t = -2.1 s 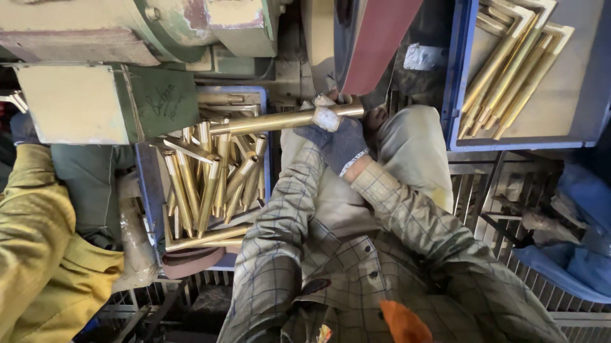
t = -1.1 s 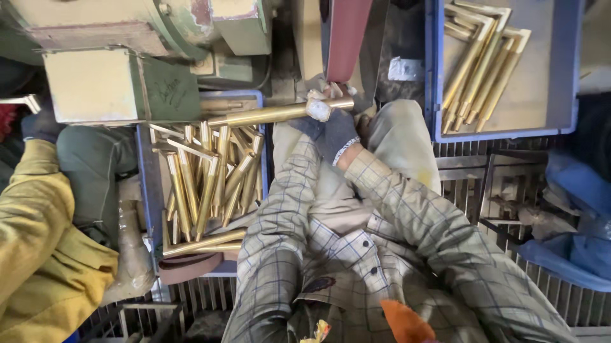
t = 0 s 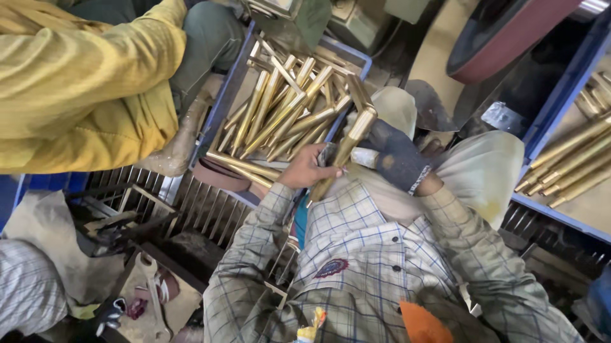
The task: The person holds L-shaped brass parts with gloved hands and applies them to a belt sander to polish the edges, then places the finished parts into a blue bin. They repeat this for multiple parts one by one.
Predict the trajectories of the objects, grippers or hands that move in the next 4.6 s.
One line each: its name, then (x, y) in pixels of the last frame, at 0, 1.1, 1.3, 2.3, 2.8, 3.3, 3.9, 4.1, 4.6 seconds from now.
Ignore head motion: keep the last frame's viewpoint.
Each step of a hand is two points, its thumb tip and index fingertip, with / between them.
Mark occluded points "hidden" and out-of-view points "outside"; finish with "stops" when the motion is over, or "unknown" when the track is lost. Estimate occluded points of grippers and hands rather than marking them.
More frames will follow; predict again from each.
L-shaped brass part: (346, 148) (260, 101) stops
L-shaped brass part: (573, 164) (573, 164) (567, 138) (525, 188) (535, 189) (520, 174) (486, 166) stops
small grey cloth pad: (327, 155) (380, 99) (379, 93) (454, 120) (429, 135) (441, 112) (444, 106) (443, 101) (440, 101)
left hand: (340, 175)/(343, 160) (372, 77)/(382, 79) (371, 73)/(383, 76) (459, 134)/(458, 115) (448, 143)/(444, 136) (438, 139)/(446, 104) (452, 108)/(450, 107) (452, 104)/(450, 109) (449, 99)/(442, 111)
right hand: (353, 157)/(350, 119) (555, 126)/(566, 116) (568, 138)/(602, 143) (575, 220)/(542, 207) (556, 201)/(544, 170) (513, 155)/(504, 142) (445, 145)/(455, 137) (451, 138)/(460, 129) (452, 138)/(453, 135)

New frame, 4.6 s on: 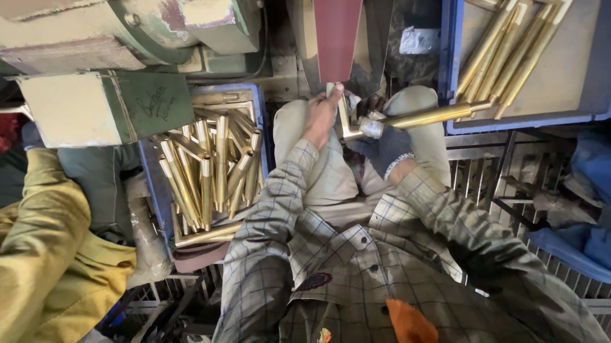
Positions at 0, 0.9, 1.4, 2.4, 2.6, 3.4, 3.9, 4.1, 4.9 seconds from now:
L-shaped brass part: (420, 118) (453, 142) (429, 98) (438, 78) (427, 70) (415, 29) (496, 159) (488, 219) (418, 47)
small grey cloth pad: (333, 93) (340, 136) (332, 100) (336, 95) (337, 103) (341, 100) (351, 145) (341, 154) (339, 97)
left hand: (339, 88)/(342, 100) (351, 154)/(347, 119) (344, 103)/(341, 94) (346, 97)/(347, 94) (343, 93)/(345, 100) (345, 91)/(350, 95) (367, 151)/(372, 145) (350, 167)/(360, 148) (337, 91)/(342, 87)
right hand: (358, 135)/(360, 127) (393, 140)/(403, 122) (378, 123)/(381, 107) (386, 101)/(394, 89) (385, 104)/(383, 96) (387, 74)/(386, 62) (405, 169)/(419, 148) (412, 183)/(420, 158) (374, 105)/(389, 76)

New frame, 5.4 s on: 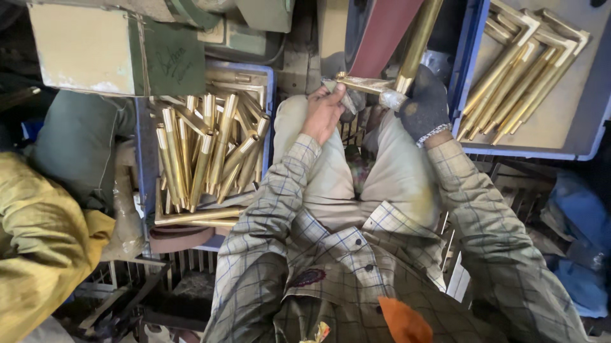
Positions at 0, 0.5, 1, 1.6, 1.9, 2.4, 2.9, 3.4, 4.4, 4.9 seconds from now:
L-shaped brass part: (417, 46) (418, 47) (431, 50) (432, 50) (407, 50) (426, 54) (485, 109) (489, 262) outside outside
small grey cloth pad: (346, 95) (341, 94) (352, 92) (353, 88) (341, 95) (347, 96) (362, 117) (352, 172) (351, 19) (354, 5)
left hand: (342, 86)/(345, 81) (344, 87)/(345, 83) (354, 82)/(358, 79) (353, 80)/(358, 75) (341, 84)/(347, 82) (348, 84)/(353, 86) (363, 106)/(371, 103) (354, 193)/(364, 169) (360, 38)/outside (364, 7)/outside
right hand: (384, 96)/(396, 74) (382, 93)/(398, 77) (393, 95)/(402, 75) (393, 95)/(401, 80) (377, 95)/(383, 87) (379, 96)/(388, 95) (405, 163)/(421, 143) (436, 213)/(452, 194) (520, 54)/(512, 21) (516, 9)/outside

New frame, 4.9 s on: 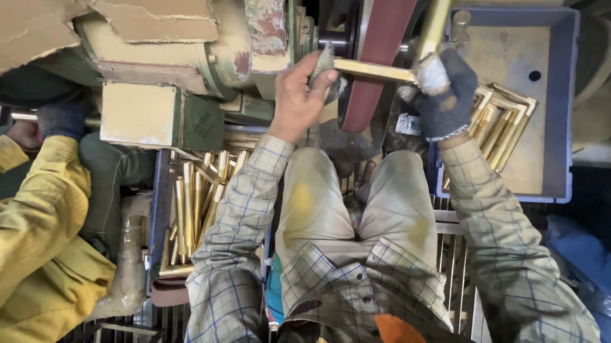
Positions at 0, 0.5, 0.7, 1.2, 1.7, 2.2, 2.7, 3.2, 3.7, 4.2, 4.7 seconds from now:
L-shaped brass part: (434, 29) (438, 35) (425, 31) (430, 38) (426, 40) (409, 40) (406, 49) (449, 94) (520, 196) (403, 168) (352, 133)
small grey cloth pad: (327, 71) (333, 72) (320, 71) (333, 70) (333, 63) (317, 65) (315, 63) (313, 126) (320, 181) (365, 198) (326, 154)
left hand: (333, 71)/(327, 54) (340, 73)/(326, 58) (326, 71)/(312, 64) (340, 71)/(328, 66) (338, 63)/(326, 58) (324, 63)/(313, 60) (320, 62)/(310, 59) (322, 140)/(317, 109) (307, 177)/(319, 163) (387, 220)/(381, 184) (353, 171)/(342, 136)
right hand: (420, 67)/(418, 54) (421, 71)/(425, 72) (425, 63)/(414, 62) (432, 56)/(421, 62) (427, 59)/(430, 46) (413, 59)/(412, 44) (417, 55)/(410, 54) (417, 145)/(435, 107) (445, 200)/(452, 160) (418, 220)/(412, 167) (431, 171)/(411, 155)

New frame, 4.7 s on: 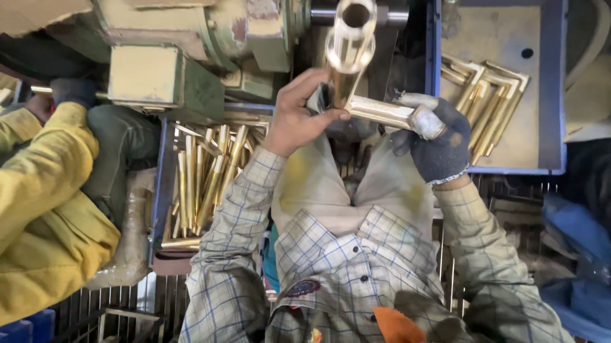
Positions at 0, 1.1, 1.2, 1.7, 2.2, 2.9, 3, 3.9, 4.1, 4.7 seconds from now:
L-shaped brass part: (346, 76) outside outside outside outside outside outside outside (298, 25) (337, 196)
small grey cloth pad: (320, 98) outside outside outside outside outside (294, 12) (282, 45) (282, 66) (331, 126)
left hand: (346, 116)/(336, 79) outside outside outside outside outside outside (297, 9)/(300, 19) (309, 73)/(305, 70) (346, 145)/(341, 124)
right hand: (421, 111)/(404, 101) (406, 16)/(420, 1) (403, 16)/(416, 1) (412, 10)/(415, 3) (408, 5)/(414, 12) (398, 5)/(412, 16) (384, 5)/(395, 14) (370, 33)/(387, 38) (390, 99)/(404, 78) (429, 124)/(439, 93)

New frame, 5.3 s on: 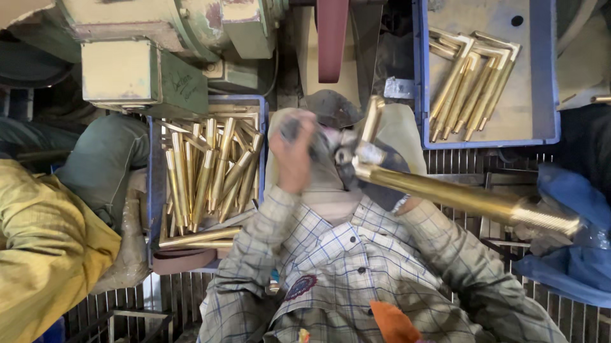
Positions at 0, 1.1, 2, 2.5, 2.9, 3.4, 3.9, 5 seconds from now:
L-shaped brass part: (434, 191) (320, 188) (298, 160) (286, 128) (284, 123) (280, 114) (280, 113) (326, 209)
small grey cloth pad: (301, 133) (284, 113) (324, 122) (323, 104) (319, 102) hidden hidden (296, 141)
left hand: (308, 124)/(313, 124) (262, 92)/(284, 95) (328, 115)/(331, 116) (329, 105)/(333, 105) (331, 102)/(334, 102) (330, 102)/(332, 101) (328, 105)/(329, 103) (296, 146)/(304, 128)
right hand: (376, 153)/(358, 140) (349, 186)/(344, 167) (340, 138)/(329, 137) (329, 107)/(316, 105) (320, 100)/(311, 99) (316, 91)/(305, 90) (317, 92)/(305, 93) (340, 208)/(326, 184)

